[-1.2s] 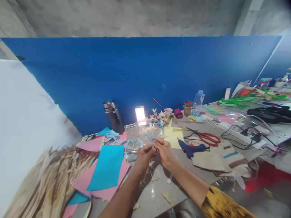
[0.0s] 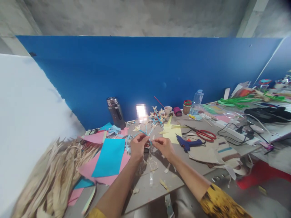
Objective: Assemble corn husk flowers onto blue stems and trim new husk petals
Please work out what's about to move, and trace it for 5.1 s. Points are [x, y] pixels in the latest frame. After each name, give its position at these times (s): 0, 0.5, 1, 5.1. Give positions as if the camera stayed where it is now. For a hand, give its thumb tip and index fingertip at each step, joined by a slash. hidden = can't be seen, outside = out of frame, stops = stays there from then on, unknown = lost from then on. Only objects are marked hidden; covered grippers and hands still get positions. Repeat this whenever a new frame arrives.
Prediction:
husk flower sprig with blue stem: [146, 134] [147, 132] [143, 131] [140, 132]
left hand: [150, 136]/[147, 138] [150, 136]/[148, 139] [147, 135]/[145, 139] [141, 136]/[141, 135]
right hand: [153, 143]/[152, 145] [152, 144]/[152, 145] [149, 146]/[149, 148] [145, 145]/[145, 148]

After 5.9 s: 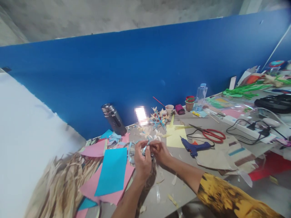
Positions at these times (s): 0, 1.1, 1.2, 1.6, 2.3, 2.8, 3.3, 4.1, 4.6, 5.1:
husk flower sprig with blue stem: [149, 138] [142, 136] [143, 137] [139, 134] [138, 135] [137, 134] [141, 133] [141, 133] [145, 137] [148, 139]

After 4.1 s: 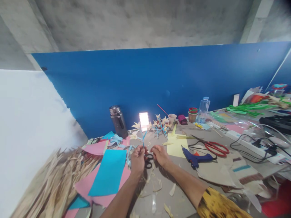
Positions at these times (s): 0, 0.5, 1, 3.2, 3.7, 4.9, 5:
husk flower sprig with blue stem: [143, 136] [147, 141] [149, 144] hidden [153, 124] [148, 124] [148, 124]
right hand: [153, 151]/[150, 154] [152, 153]/[152, 156] [152, 150]/[151, 152] [154, 150]/[154, 155] [154, 151]/[154, 153] [166, 134]/[166, 135] [166, 134]/[167, 134]

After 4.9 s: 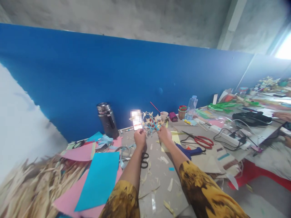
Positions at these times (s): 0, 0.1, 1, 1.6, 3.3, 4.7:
husk flower sprig with blue stem: [140, 123] [141, 122] [141, 123] [141, 123] hidden [150, 123]
bunch of husk flowers on blue stems: [155, 122] [155, 122] [154, 120] [160, 115] [156, 121] [158, 121]
right hand: [159, 132]/[159, 133] [159, 132]/[160, 132] [153, 132]/[152, 134] [160, 128]/[159, 128] [153, 131]/[151, 130] [155, 131]/[154, 133]

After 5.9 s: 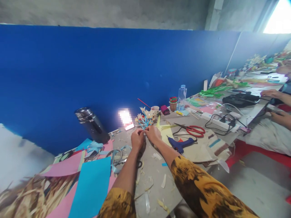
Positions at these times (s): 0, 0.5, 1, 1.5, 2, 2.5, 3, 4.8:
small black scissors: [136, 162] [136, 162] [136, 162] [136, 162] [134, 162] [134, 160] [134, 152] [138, 146]
light blue ribbon: [118, 157] [118, 157] [118, 157] [118, 157] [118, 157] [124, 155] [120, 156] hidden
left hand: [143, 132]/[144, 132] [138, 127]/[139, 125] [125, 125]/[124, 125] [123, 168]/[124, 180] [128, 161]/[131, 163] [120, 159]/[123, 161] [120, 161]/[122, 162] unknown
right hand: [145, 131]/[145, 131] [146, 128]/[147, 131] [138, 132]/[138, 134] [139, 150]/[136, 150] [135, 164]/[137, 158] [136, 161]/[138, 158] [138, 154]/[140, 152] [140, 148]/[141, 148]

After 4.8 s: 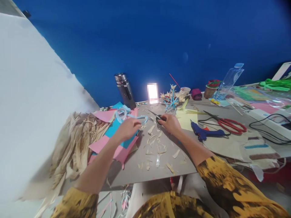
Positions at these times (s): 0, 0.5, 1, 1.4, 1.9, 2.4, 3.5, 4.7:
small corn husk piece: hidden hidden [145, 127] [150, 118] [149, 121] [149, 126] [152, 123] [153, 109]
small corn husk piece: hidden hidden hidden hidden hidden hidden [164, 116] [181, 140]
right hand: [159, 121]/[160, 121] [161, 116]/[162, 117] [162, 119]/[164, 118] [163, 122]/[165, 122] [163, 125]/[165, 122] [153, 127]/[155, 130] [164, 119]/[166, 122] [183, 146]/[185, 151]

